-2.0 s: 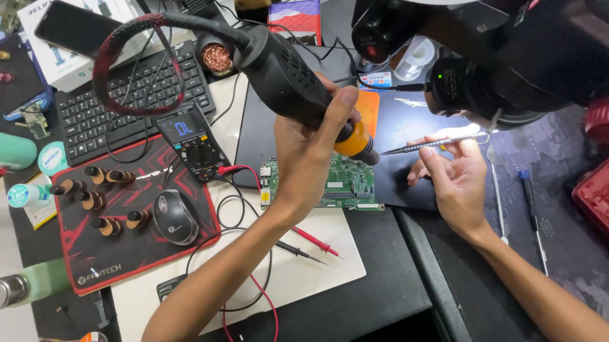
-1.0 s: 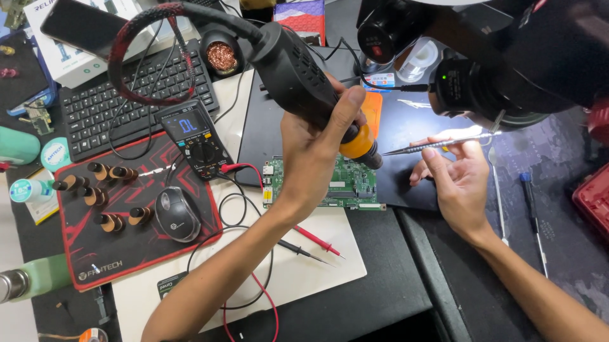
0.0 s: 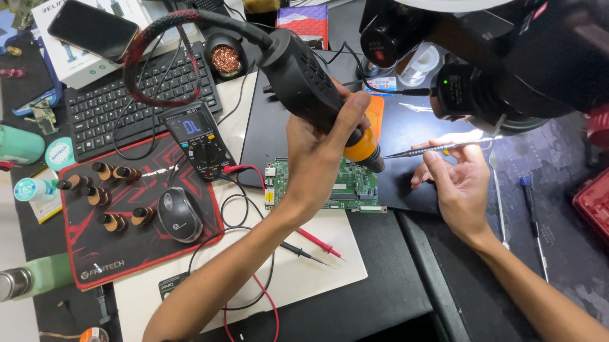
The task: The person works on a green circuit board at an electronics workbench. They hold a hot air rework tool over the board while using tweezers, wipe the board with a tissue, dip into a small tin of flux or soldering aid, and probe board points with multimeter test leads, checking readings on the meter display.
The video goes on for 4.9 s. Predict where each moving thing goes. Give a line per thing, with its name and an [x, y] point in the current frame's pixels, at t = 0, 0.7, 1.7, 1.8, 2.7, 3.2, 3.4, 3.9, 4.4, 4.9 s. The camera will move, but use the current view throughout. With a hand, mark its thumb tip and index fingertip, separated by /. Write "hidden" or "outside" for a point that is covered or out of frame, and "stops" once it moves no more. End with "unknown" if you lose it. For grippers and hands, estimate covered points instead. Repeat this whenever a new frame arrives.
left hand: [361, 101]/[354, 104] [360, 101]/[356, 104] [357, 99]/[350, 97] [355, 98]/[347, 94] [359, 100]/[353, 100] [360, 101]/[357, 104] [359, 100]/[356, 108] [358, 100]/[354, 105] [355, 99]/[347, 97] [358, 100]/[354, 108]

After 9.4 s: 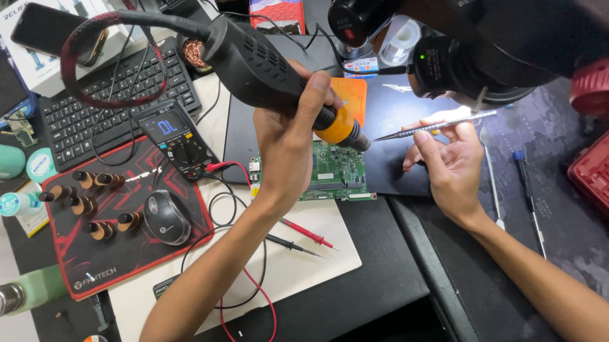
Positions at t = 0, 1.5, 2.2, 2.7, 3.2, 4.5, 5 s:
left hand: [323, 83]/[321, 90] [318, 84]/[312, 91] [314, 80]/[309, 88] stops

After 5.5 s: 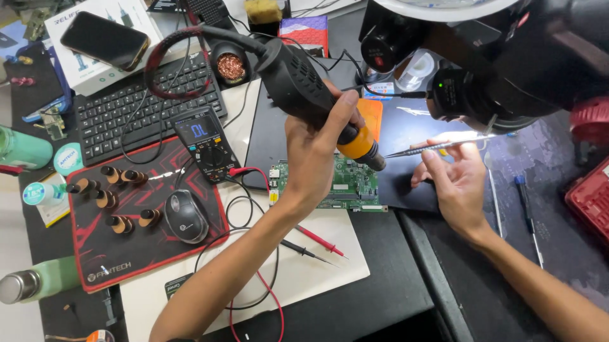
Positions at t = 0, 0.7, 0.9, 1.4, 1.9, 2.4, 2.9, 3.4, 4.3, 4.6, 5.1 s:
black and orange hot air rework tool: [304, 95] [299, 92] [303, 94] [303, 91] [302, 86] [303, 85] [300, 85] [299, 86] [294, 84] [294, 85] [290, 81]
left hand: [350, 100]/[344, 107] [346, 99]/[339, 101] [352, 101]/[343, 100] [351, 97]/[344, 107] [350, 96]/[343, 98] [350, 95]/[344, 97] [347, 95]/[342, 96] [347, 95]/[341, 105] [340, 91]/[334, 95] [341, 91]/[336, 95] [336, 88]/[330, 96]
right hand: [427, 155]/[433, 141] [436, 152]/[441, 140] [437, 151]/[441, 139] [435, 150]/[441, 138] [436, 150]/[442, 138] [431, 153]/[439, 141] [419, 161]/[422, 147] [421, 158]/[424, 145] [415, 161]/[418, 148] stops

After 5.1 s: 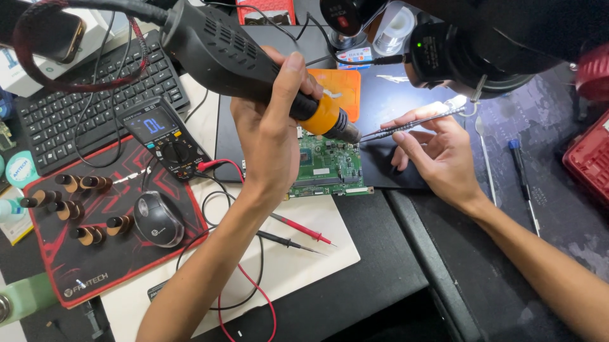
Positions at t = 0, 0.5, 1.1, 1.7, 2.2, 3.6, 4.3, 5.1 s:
black and orange hot air rework tool: [237, 63] [215, 56] [222, 60] [251, 69] [248, 66] stops
metal tweezers: [413, 124] [403, 99] [408, 102] [428, 121] [415, 131] stops
left hand: [294, 65]/[289, 75] [277, 57]/[271, 65] [281, 61]/[276, 67] [303, 71]/[297, 76] [302, 68]/[297, 71] [301, 69]/[297, 75] [302, 69]/[300, 78] [298, 67]/[294, 74]
right hand: [398, 135]/[400, 122] [406, 108]/[400, 97] [411, 110]/[413, 94] [414, 134]/[418, 116] [404, 142]/[406, 128] [399, 142]/[398, 131] stops

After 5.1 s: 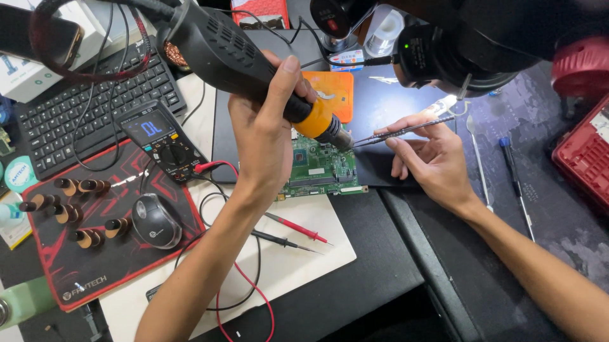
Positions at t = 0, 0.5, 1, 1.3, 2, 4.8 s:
black and orange hot air rework tool: [240, 66] [240, 66] [237, 64] [155, 45] [109, 52] hidden
metal tweezers: [402, 131] [403, 131] [404, 130] [399, 109] [411, 104] [389, 141]
left hand: [290, 67]/[286, 74] [291, 68]/[285, 73] [288, 66]/[283, 72] [219, 40]/[220, 58] [175, 36]/[184, 52] outside
right hand: [393, 142]/[392, 130] [393, 142]/[393, 131] [393, 141]/[394, 129] [396, 118]/[395, 107] [407, 109]/[402, 104] [342, 268]/[336, 253]

